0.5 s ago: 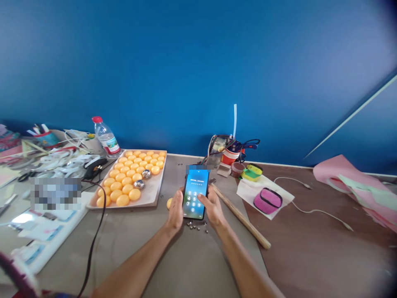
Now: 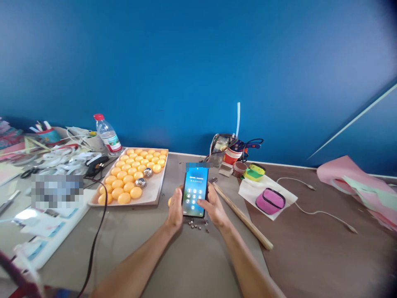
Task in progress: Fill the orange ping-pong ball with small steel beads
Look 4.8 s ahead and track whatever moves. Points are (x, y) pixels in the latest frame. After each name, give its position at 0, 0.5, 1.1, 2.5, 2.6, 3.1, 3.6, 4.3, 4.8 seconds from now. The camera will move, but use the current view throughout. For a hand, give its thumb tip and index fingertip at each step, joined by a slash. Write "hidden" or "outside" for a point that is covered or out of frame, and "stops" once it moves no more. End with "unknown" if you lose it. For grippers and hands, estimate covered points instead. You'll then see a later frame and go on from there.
black smartphone: (195, 191) (195, 189) (200, 193) (195, 190) (195, 190) (195, 190) (196, 190) (200, 187) (189, 137)
right hand: (198, 200)/(199, 182) (195, 205)/(202, 177) (200, 192)/(204, 183) (200, 202)/(199, 181) (200, 203)/(199, 180) (203, 200)/(199, 179) (209, 191)/(202, 179) (230, 182)/(208, 174) (231, 181)/(211, 176)

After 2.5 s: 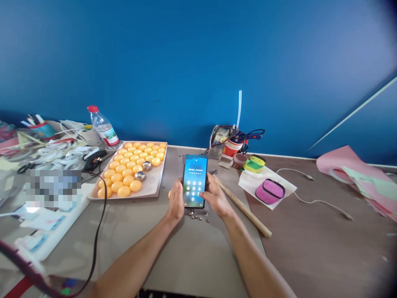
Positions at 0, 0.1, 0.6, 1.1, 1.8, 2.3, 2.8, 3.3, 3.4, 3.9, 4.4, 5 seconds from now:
black smartphone: (195, 182) (195, 182) (195, 182) (195, 183) (200, 179) (189, 129) (184, 138) (183, 142) stops
orange ping-pong ball with steel studs: (170, 195) (170, 195) (170, 195) (170, 195) (170, 195) (170, 195) (170, 195) (170, 195) (170, 195) (170, 195) (175, 191) (181, 187)
left hand: (180, 181)/(189, 181) (180, 181)/(189, 181) (180, 181)/(190, 180) (180, 180)/(191, 178) (190, 177)/(195, 177) (179, 129)/(183, 130) (180, 136)/(180, 138) (179, 140)/(178, 139) (180, 140)/(178, 139) (176, 150)/(174, 145) (179, 198)/(181, 183) (178, 179)/(186, 179)
right hand: (200, 193)/(199, 173) (200, 195)/(199, 172) (203, 192)/(199, 171) (209, 183)/(201, 171) (230, 173)/(208, 166) (232, 173)/(210, 168) (231, 173)/(211, 169) (226, 174)/(207, 172) (227, 174)/(207, 171) (223, 174)/(206, 173) (216, 178)/(203, 177) (216, 177)/(203, 176)

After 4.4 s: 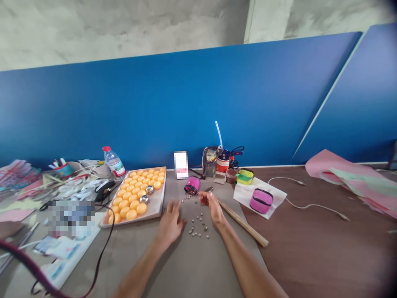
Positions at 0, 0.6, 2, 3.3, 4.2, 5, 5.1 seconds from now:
orange ping-pong ball with steel studs: (176, 211) (181, 205) (186, 209) (182, 207) stops
small steel bead: hidden hidden hidden hidden (203, 204) (194, 204) (192, 206)
left hand: (181, 219)/(182, 204) (177, 198)/(184, 198) (188, 211)/(189, 203) (185, 208)/(185, 200) (187, 211)/(188, 202) (185, 206)/(188, 202) (185, 206)/(189, 203)
right hand: (210, 194)/(200, 195) (211, 193)/(201, 194) (200, 205)/(196, 208) (205, 212)/(197, 208) (206, 207)/(205, 208) (195, 204)/(195, 202) (193, 205)/(194, 204)

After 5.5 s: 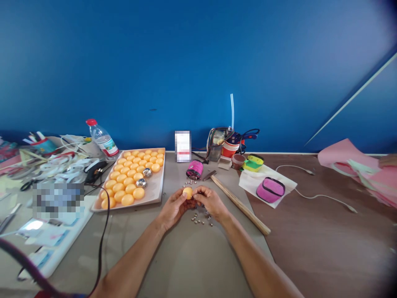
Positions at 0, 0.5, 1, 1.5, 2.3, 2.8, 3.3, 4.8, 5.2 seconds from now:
left hand: (189, 193)/(192, 192) (189, 193)/(193, 194) (188, 194)/(193, 194) (189, 196)/(192, 189) (186, 202)/(189, 190) (189, 204)/(190, 191) (191, 206)/(190, 191) (193, 203)/(190, 190) (193, 203)/(190, 191)
right hand: (194, 196)/(194, 195) (193, 196)/(193, 195) (194, 196)/(194, 196) (194, 196)/(196, 196) (202, 198)/(201, 197) (199, 198)/(199, 199) (198, 199)/(198, 198) (195, 198)/(196, 197) (195, 198)/(197, 198)

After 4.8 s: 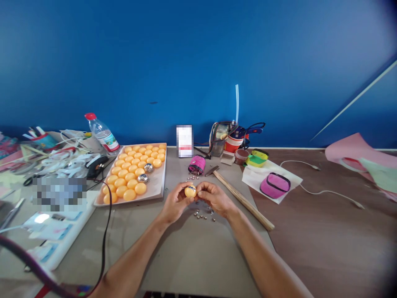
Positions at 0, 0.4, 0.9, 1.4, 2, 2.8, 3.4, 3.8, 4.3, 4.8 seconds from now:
left hand: (195, 198)/(192, 186) (196, 199)/(193, 186) (195, 197)/(193, 185) (190, 193)/(190, 179) (192, 192)/(191, 182) (188, 189)/(188, 179) (190, 193)/(191, 182) (190, 193)/(191, 182) (191, 193)/(192, 182) (186, 188)/(189, 183)
right hand: (198, 194)/(198, 193) (197, 193)/(199, 194) (195, 192)/(199, 192) (201, 200)/(196, 200) (199, 204)/(193, 204) (201, 198)/(198, 198) (205, 198)/(199, 202) (205, 200)/(200, 200) (203, 190)/(202, 190) (201, 189)/(200, 187)

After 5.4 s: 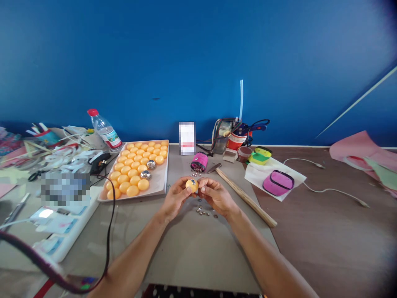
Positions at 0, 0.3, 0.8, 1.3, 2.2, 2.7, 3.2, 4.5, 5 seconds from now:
orange ping-pong ball with steel studs: (192, 186) (191, 187) (192, 187) (191, 188) (192, 188) (192, 187) (190, 182) stops
left hand: (192, 189)/(193, 181) (193, 189)/(193, 181) (193, 190)/(192, 181) (193, 190)/(192, 182) (196, 191)/(193, 182) (196, 192)/(193, 181) (190, 185)/(192, 179) (183, 178)/(189, 175) (186, 181)/(190, 177)
right hand: (202, 189)/(202, 189) (200, 190)/(201, 190) (199, 189)/(200, 189) (199, 190)/(200, 191) (197, 190)/(200, 190) (198, 190)/(201, 190) (204, 184)/(205, 185) (206, 196)/(200, 198) (205, 189)/(203, 189)

